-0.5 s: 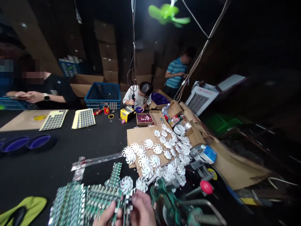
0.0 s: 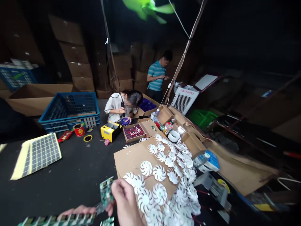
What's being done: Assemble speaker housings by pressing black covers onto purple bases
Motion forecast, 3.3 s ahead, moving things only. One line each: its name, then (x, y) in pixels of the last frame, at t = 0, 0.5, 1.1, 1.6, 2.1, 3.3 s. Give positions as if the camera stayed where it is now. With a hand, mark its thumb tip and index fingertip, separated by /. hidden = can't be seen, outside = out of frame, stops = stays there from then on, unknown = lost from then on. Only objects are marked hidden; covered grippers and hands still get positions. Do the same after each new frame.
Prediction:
green circuit board panel: outside (98, 159) (124, 151) (131, 146) (122, 149) (125, 156)
right hand: (114, 181)/(109, 190) (118, 152)/(118, 157) (146, 130)/(146, 133) (136, 146)/(135, 147) (143, 128)/(143, 130) (142, 145)/(143, 147)

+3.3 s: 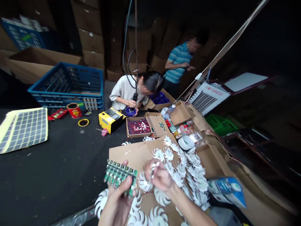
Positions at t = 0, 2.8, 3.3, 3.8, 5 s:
green circuit board panel: (120, 176) (76, 224) (120, 195) (122, 196) (152, 157)
left hand: (134, 177)/(123, 163) (83, 217)/(75, 200) unknown
right hand: (153, 165)/(152, 165) (156, 138)/(156, 141) (130, 210)/(128, 196) (148, 174)/(144, 173) (171, 129)/(170, 129)

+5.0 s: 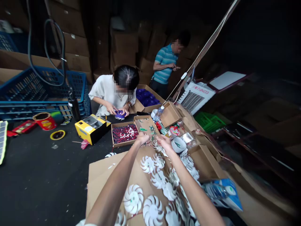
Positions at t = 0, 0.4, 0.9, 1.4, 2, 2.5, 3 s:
green circuit board panel: (131, 176) (140, 164) outside (124, 184) (148, 132) hidden hidden
right hand: (158, 134)/(157, 135) (146, 170)/(145, 166) (141, 189)/(136, 198) (130, 181)/(129, 174) (157, 131)/(155, 134) unknown

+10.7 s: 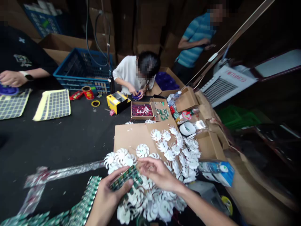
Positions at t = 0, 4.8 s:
right hand: (141, 166)/(140, 160) outside

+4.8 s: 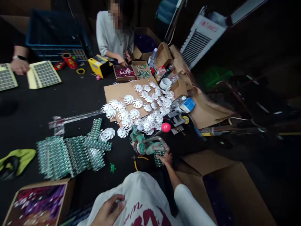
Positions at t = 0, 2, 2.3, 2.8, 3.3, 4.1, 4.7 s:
yellow-handled pliers: (138, 161) outside outside outside outside outside outside
wide green circuit board panel: (160, 158) outside outside outside outside outside outside
right hand: (161, 151)/(165, 150) outside outside outside outside outside outside

